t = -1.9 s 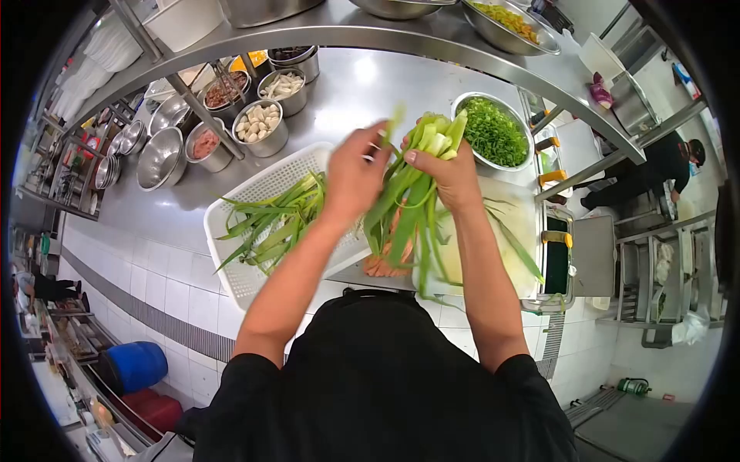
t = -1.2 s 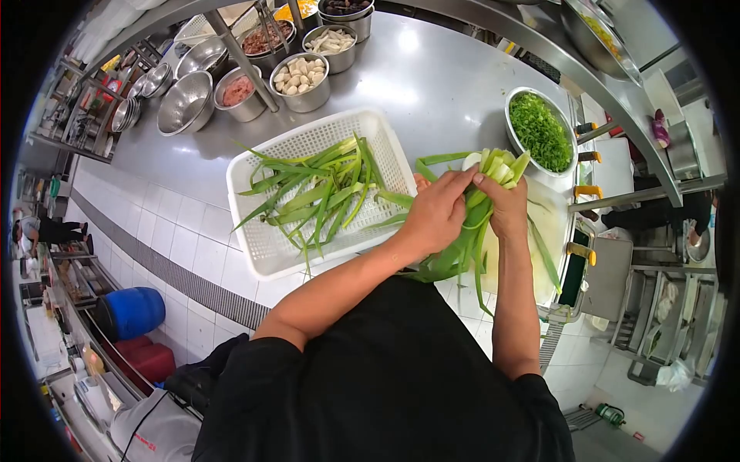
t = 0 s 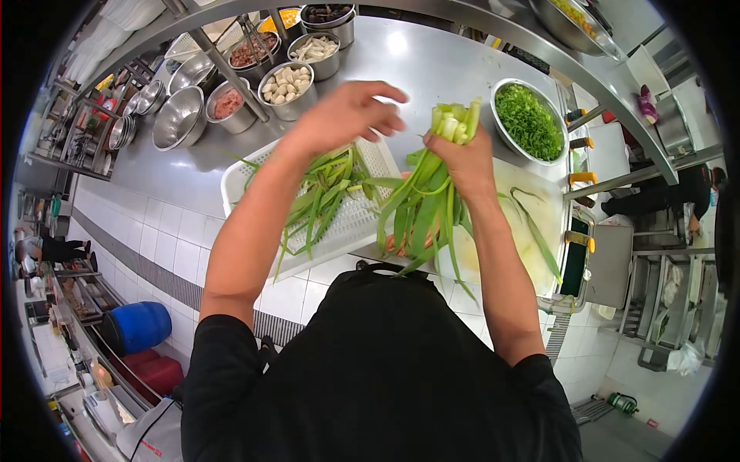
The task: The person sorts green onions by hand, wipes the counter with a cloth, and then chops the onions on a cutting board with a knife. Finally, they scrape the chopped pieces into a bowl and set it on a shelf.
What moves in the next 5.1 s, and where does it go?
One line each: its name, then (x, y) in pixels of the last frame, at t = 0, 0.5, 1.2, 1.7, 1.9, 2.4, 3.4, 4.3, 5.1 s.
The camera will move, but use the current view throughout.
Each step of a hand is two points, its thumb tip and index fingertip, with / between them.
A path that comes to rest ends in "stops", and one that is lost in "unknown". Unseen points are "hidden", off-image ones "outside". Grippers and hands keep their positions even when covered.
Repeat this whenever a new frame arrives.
bunch of green onions: (435, 179) (446, 182) (423, 163) (426, 175) (474, 169) (509, 176) (462, 181) (398, 175) (430, 181)
left hand: (394, 112)/(400, 109) (316, 160)/(313, 153) (369, 117)/(375, 95) (399, 135)/(412, 115) (340, 135)/(342, 126) (300, 170)/(297, 167) (342, 123)/(338, 122) (369, 98)/(373, 106) (332, 172)/(328, 171)
right hand: (425, 137)/(436, 119) (441, 143)/(451, 125) (412, 118)/(426, 97) (424, 121)/(438, 106) (507, 118)/(513, 105) (544, 136)/(552, 122) (461, 145)/(474, 122) (384, 143)/(392, 115) (421, 154)/(425, 128)

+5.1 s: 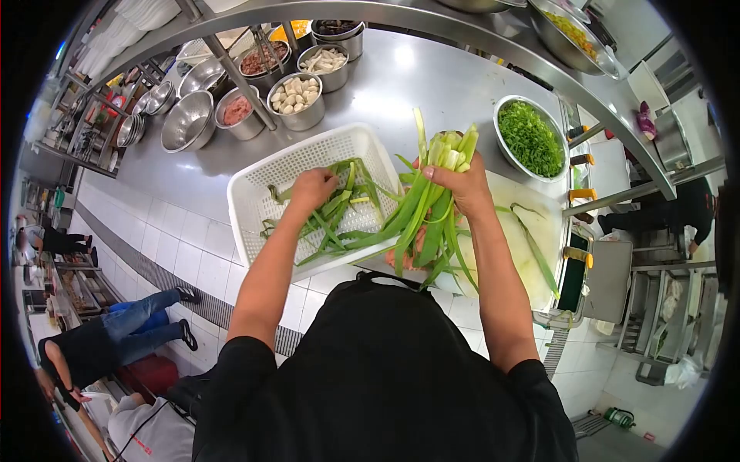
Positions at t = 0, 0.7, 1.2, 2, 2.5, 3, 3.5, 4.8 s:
bunch of green onions: (431, 196) (409, 188) (423, 186) (490, 202) (447, 187) (427, 188) (487, 211) (598, 325)
white perforated plastic basket: (314, 202) (314, 202) (314, 202) (314, 202) (314, 202) (314, 202) (314, 202) (370, 198)
loose green onion scraps: (333, 206) (333, 206) (333, 206) (333, 206) (333, 206) (333, 206) (333, 206) (366, 195)
left hand: (337, 183)/(333, 182) (393, 122)/(401, 112) (416, 139)/(411, 113) (314, 184)/(309, 181) (313, 138)/(315, 128) (409, 141)/(416, 132) (445, 206)/(454, 189) (253, 280)/(264, 263)
right hand: (423, 169)/(428, 144) (400, 162)/(409, 126) (418, 137)/(434, 118) (531, 163)/(532, 149) (455, 145)/(470, 120) (425, 147)/(442, 124) (517, 176)/(530, 154) (667, 346)/(669, 334)

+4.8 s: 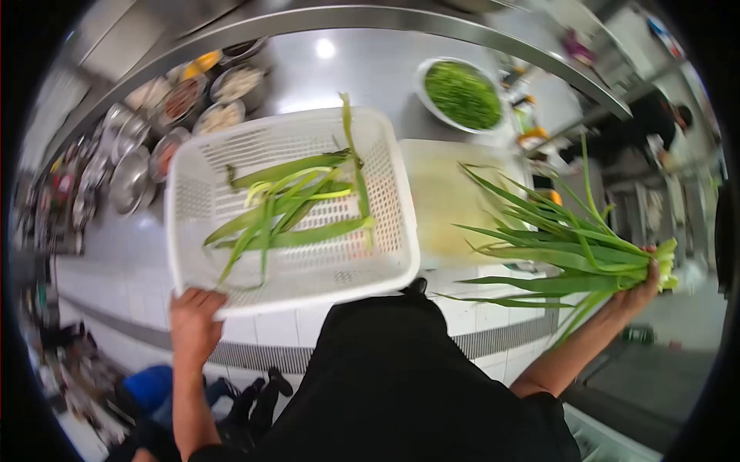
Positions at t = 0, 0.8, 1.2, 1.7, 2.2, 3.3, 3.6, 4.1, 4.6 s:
bunch of green onions: (572, 260) (595, 395) (594, 394) (593, 389) (608, 384) (651, 328) (652, 321) (656, 312) (658, 281)
white perforated plastic basket: (291, 210) (590, 212) (598, 221) (638, 232) (651, 275) (653, 252) (655, 252) (652, 252) (659, 247)
left hand: (217, 320)/(221, 301) (562, 219)/(559, 224) (564, 224)/(566, 231) (593, 240)/(590, 234) (626, 266)/(624, 261) (620, 257)/(618, 255) (622, 257)/(620, 256) (621, 263)/(621, 259) (601, 281)/(596, 277)
right hand: (652, 261)/(651, 248) (623, 417)/(625, 412) (623, 409)/(623, 405) (618, 404)/(618, 401) (622, 398)/(621, 400) (661, 337)/(661, 345) (660, 325)/(660, 331) (663, 313)/(663, 317) (662, 279)/(662, 276)

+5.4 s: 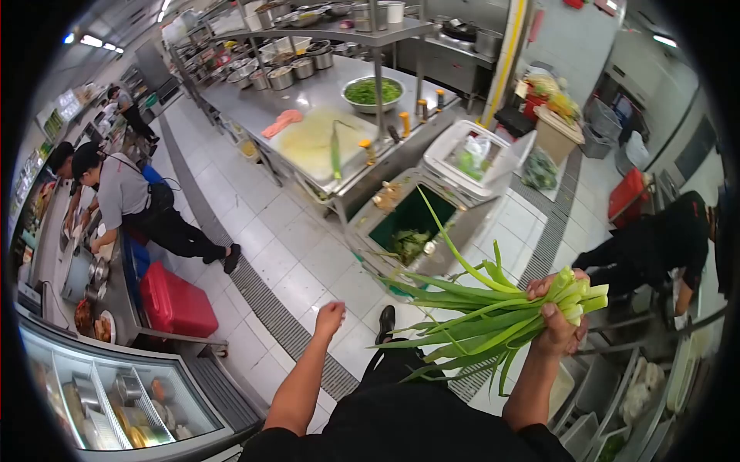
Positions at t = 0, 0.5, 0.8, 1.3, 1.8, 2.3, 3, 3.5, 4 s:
bunch of green onions: (503, 318) (422, 167) (398, 173) (345, 198) (304, 148) (272, 110) (275, 103) (275, 105) (266, 104)
pink cloth: (282, 122) (282, 122) (282, 122) (282, 122) (322, 78) (293, 86) (256, 101) (261, 129) (287, 99)
single wilted green onion leaf: (335, 152) (336, 151) (407, 205) hidden hidden hidden hidden hidden hidden
left hand: (341, 305)/(344, 305) (333, 183)/(342, 167) (381, 212)/(399, 199) (311, 130)/(315, 126) (331, 86)/(334, 81) (293, 99)/(295, 92) (269, 98)/(268, 96) (258, 137)/(264, 133) (303, 104)/(304, 99)
right hand: (544, 306)/(570, 271) (443, 162)/(472, 148) (416, 165)/(463, 161) (361, 180)/(401, 181) (300, 112)/(329, 110) (272, 69)/(288, 69) (272, 68)/(289, 69) (274, 71)/(288, 72) (262, 76)/(275, 77)

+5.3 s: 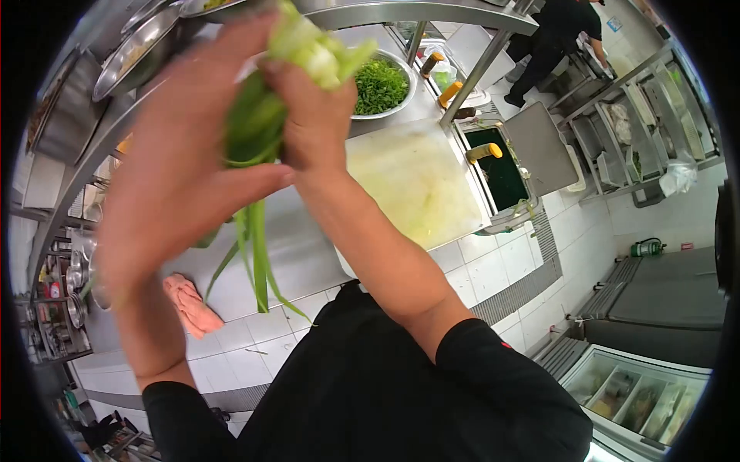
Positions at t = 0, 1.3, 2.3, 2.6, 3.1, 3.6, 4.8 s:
bunch of green onions: (260, 127) (344, 196) (352, 201) (352, 199) (352, 201) (346, 202) (343, 206)
left hand: (261, 169)/(269, 22) (376, 205)/(378, 162) (423, 208)/(411, 159) (403, 195)/(392, 167) (402, 203)/(395, 165) (388, 201)/(379, 175) (386, 210)/(381, 178)
right hand: (277, 58)/(286, 41) (412, 195)/(405, 170) (411, 197)/(401, 176) (437, 162)/(438, 152) (422, 180)/(423, 180) (416, 197)/(410, 176) (412, 196)/(403, 176)

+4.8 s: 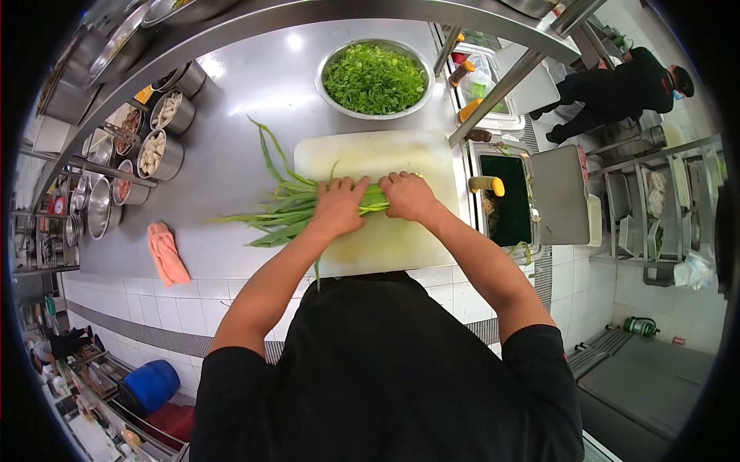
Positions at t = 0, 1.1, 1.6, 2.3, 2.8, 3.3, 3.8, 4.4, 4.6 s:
bunch of green onions: (317, 203) (321, 198) (324, 206) (331, 207) (338, 210) (338, 218) (340, 210) stops
yellow-handled knife: (487, 185) (487, 185) (487, 185) (487, 185) (487, 185) (487, 185) (491, 205) (432, 195) (430, 197)
left hand: (359, 219)/(362, 184) (372, 209)/(366, 186) (387, 209)/(382, 179) (399, 204)/(391, 176) (401, 183)/(396, 186) (398, 193)/(394, 191) (402, 190)/(401, 184) (406, 201)/(409, 193) (405, 201)/(410, 192)
right hand: (391, 211)/(388, 188) (398, 202)/(392, 178) (391, 213)/(390, 195) (408, 213)/(399, 190) (428, 219)/(434, 199) (408, 218)/(413, 213) (478, 197)/(487, 202) (452, 240)/(457, 229) (451, 236)/(461, 231)

